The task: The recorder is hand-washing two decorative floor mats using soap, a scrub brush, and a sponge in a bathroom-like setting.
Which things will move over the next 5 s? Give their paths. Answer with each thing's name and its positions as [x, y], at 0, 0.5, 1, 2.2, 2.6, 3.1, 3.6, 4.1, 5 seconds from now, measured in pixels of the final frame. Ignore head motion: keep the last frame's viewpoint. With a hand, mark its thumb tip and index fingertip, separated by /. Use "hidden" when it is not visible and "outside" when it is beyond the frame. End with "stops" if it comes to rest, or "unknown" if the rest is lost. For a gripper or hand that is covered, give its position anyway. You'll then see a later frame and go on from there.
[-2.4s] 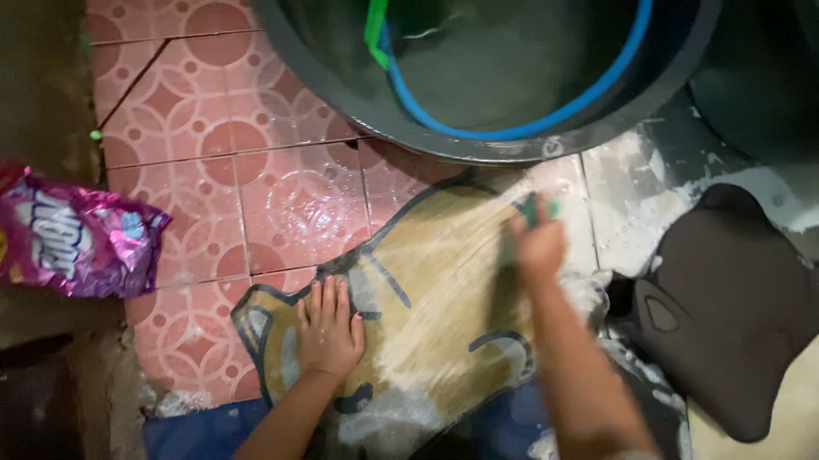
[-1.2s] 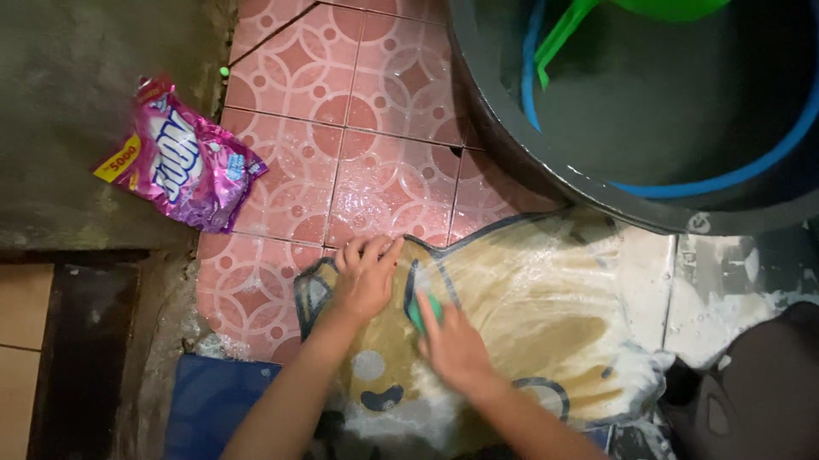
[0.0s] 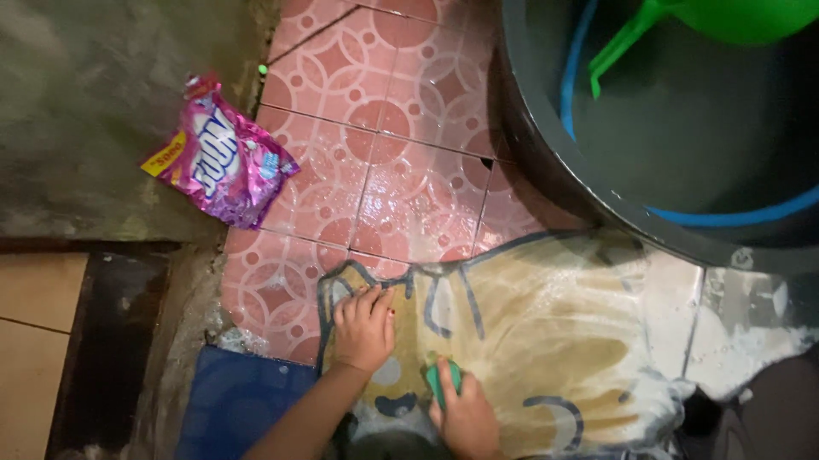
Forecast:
green scrub brush: [443, 381] [433, 296] [431, 221] [443, 301] [471, 343] [519, 230] [490, 269] [471, 387] [646, 321]
right hand: [432, 396]/[439, 350] [423, 319]/[435, 277] [419, 242]/[433, 204] [429, 322]/[439, 280] [459, 362]/[474, 320] [500, 238]/[526, 205] [478, 282]/[493, 247] [462, 395]/[469, 355] [623, 316]/[657, 302]

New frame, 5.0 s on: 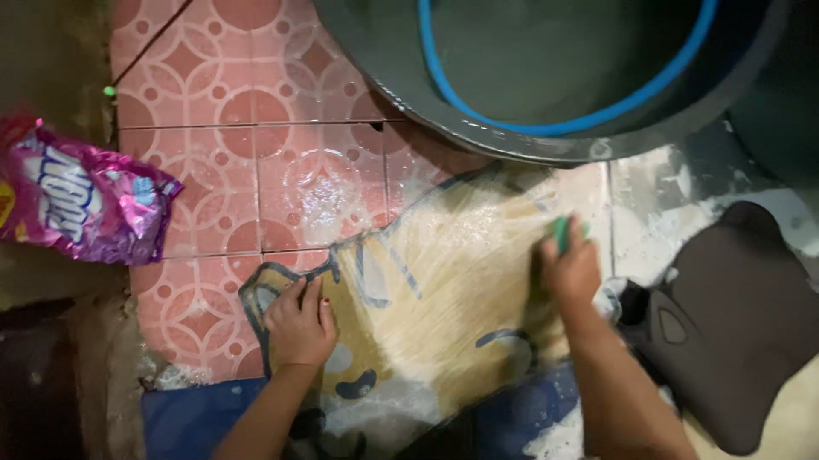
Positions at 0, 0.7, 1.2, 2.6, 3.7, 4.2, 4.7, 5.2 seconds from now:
yellow cartoon animal floor mat: [429, 307] [439, 304] [442, 308] [474, 343] [437, 329] stops
green scrub brush: [564, 238] [576, 289] [520, 351] [573, 312] [496, 286] [446, 348] [455, 353] [514, 242]
left hand: [325, 304]/[317, 281] [331, 299]/[316, 271] [349, 282]/[327, 259] [377, 399]/[367, 407] [393, 354]/[377, 312] [393, 349]/[374, 306] stops
right hand: [543, 239]/[570, 216] [555, 292]/[587, 269] [527, 337]/[561, 328] [573, 305]/[610, 278] [470, 289]/[477, 278] [437, 363]/[432, 339] [438, 369]/[444, 335] [493, 247]/[507, 223]

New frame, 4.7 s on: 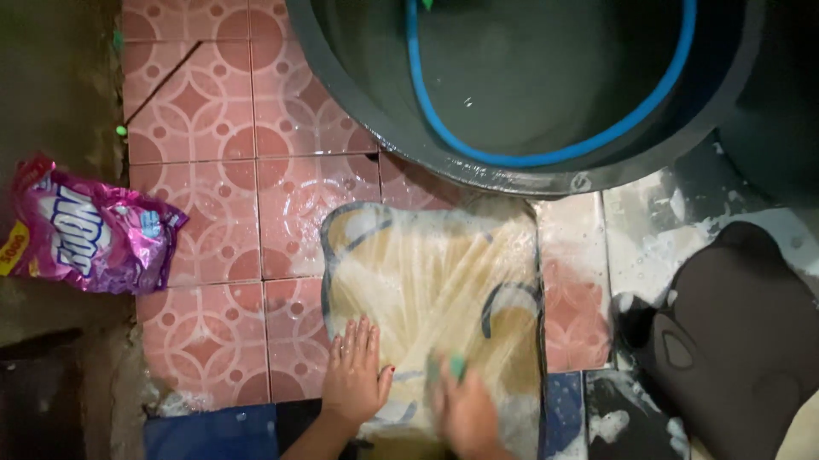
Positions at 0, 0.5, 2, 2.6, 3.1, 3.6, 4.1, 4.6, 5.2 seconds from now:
green scrub brush: [453, 373] [506, 261] [438, 383] [429, 411] [395, 239] [345, 206] [390, 322] [423, 357] [397, 316]
left hand: [389, 368]/[371, 326] [388, 369]/[369, 328] [391, 377]/[371, 338] [390, 375]/[371, 345] [384, 378]/[366, 348] stops
right hand: [436, 390]/[441, 355] [486, 266]/[499, 243] [429, 401]/[422, 379] [423, 432]/[407, 414] [383, 262]/[398, 257] [330, 227]/[327, 204] [378, 350]/[359, 322] [416, 385]/[399, 358] [383, 344]/[369, 312]

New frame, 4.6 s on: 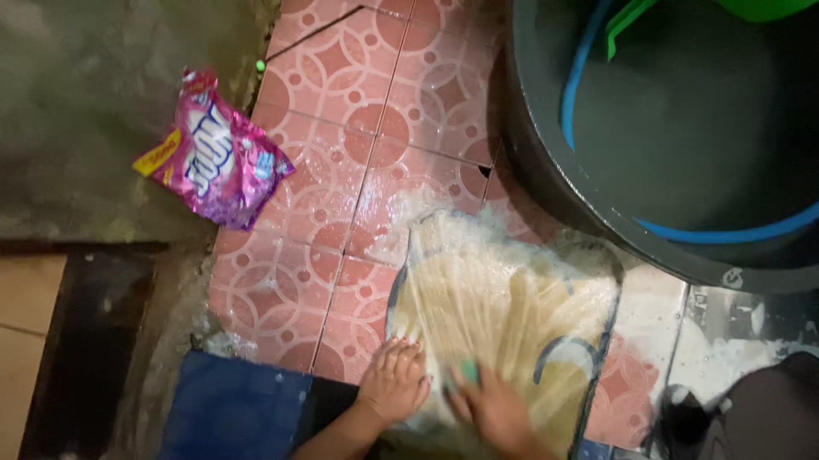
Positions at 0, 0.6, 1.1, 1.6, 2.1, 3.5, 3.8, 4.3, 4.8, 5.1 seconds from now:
green scrub brush: [463, 376] [452, 328] [465, 197] [478, 356] [530, 310] [558, 339] stops
green plastic water dipper: [749, 10] [749, 10] [749, 10] [749, 10] [749, 10] [595, 64] [688, 110] outside outside outside
left hand: [428, 380]/[422, 351] [427, 381]/[419, 352] [425, 386]/[420, 358] [427, 386]/[421, 356] [428, 386]/[421, 341] [457, 323]/[445, 269] [465, 321]/[465, 269] [469, 310]/[468, 282] [500, 253]/[509, 257] [494, 255]/[504, 257]
right hand: [457, 402]/[451, 370] [438, 350]/[437, 316] [449, 202]/[458, 177] [463, 376]/[464, 345] [518, 320]/[528, 295] [594, 171]/[592, 165] [652, 167]/[655, 194] [696, 263]/[686, 270] [698, 275]/[696, 262] [655, 284]/[667, 275]

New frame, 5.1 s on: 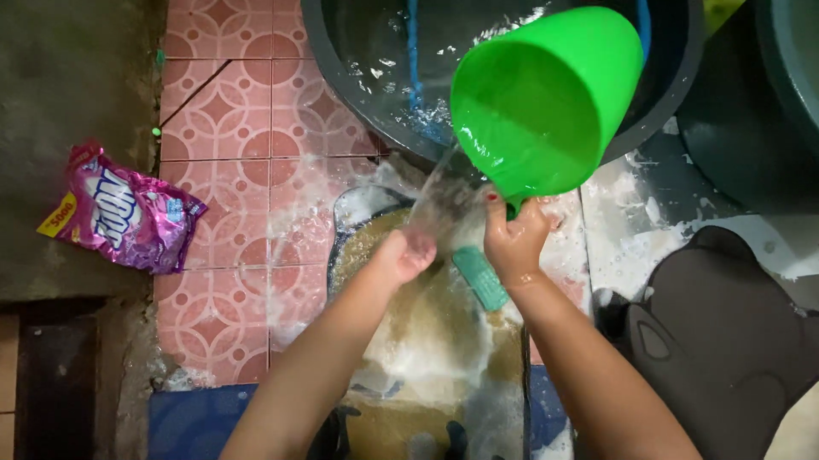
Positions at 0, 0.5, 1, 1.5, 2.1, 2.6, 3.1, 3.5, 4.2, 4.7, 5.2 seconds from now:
green scrub brush: [480, 277] [480, 277] [480, 277] [452, 281] [520, 212] [503, 302] [458, 370] [398, 208] [371, 224] [430, 380] [364, 222]
green plastic water dipper: [544, 105] [525, 142] outside stops
left hand: [412, 231]/[421, 229] [409, 245]/[413, 243] [427, 345]/[438, 308] [385, 265]/[360, 230] [388, 348]/[374, 307] [389, 348]/[376, 307] [388, 349]/[373, 316] [387, 352]/[373, 322] [377, 351]/[371, 343] [378, 350]/[372, 338] [380, 350]/[368, 321]
right hand: [491, 193]/[503, 183] [492, 230]/[486, 221] [503, 245]/[509, 235] [440, 288]/[459, 253] [502, 209]/[531, 204] [483, 309]/[499, 310] [447, 377]/[448, 368] [385, 221]/[382, 196] [364, 242]/[382, 227] [421, 388]/[408, 372] [359, 239]/[352, 212]

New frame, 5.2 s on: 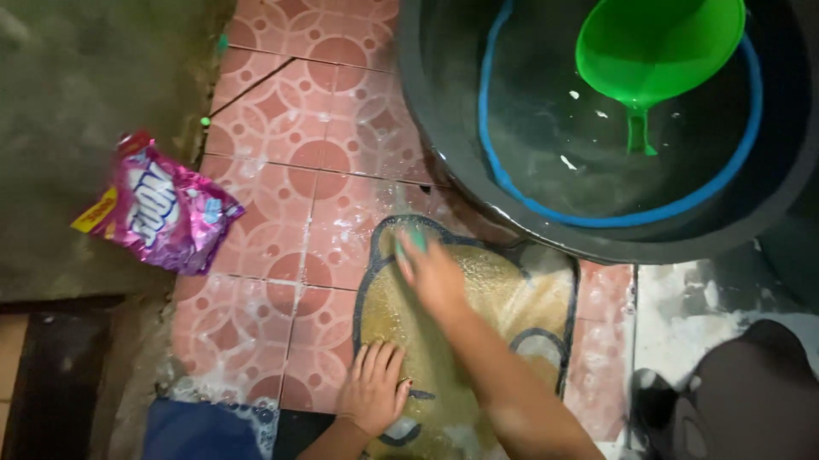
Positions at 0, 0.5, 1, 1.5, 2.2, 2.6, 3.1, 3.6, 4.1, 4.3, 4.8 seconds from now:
green scrub brush: [411, 245] [480, 254] [477, 405] [509, 364] [524, 361] [591, 281] [465, 413] [496, 358] [635, 320] [517, 364] [628, 264]
left hand: [407, 384]/[398, 350] [411, 379]/[402, 335] [413, 374]/[406, 330] [414, 373]/[406, 330] [410, 373]/[402, 331] [411, 374]/[404, 332] [412, 370]/[406, 329] [415, 364]/[406, 324] [424, 357]/[417, 312] stops
right hand: [403, 263]/[400, 234] [465, 270]/[472, 242] [466, 420]/[472, 410] [490, 366]/[503, 358] [507, 357]/[529, 357] [569, 284]/[585, 268] [460, 415]/[475, 399] [482, 356]/[494, 366] [606, 313]/[624, 299] [502, 363]/[518, 367] [598, 255]/[605, 259]

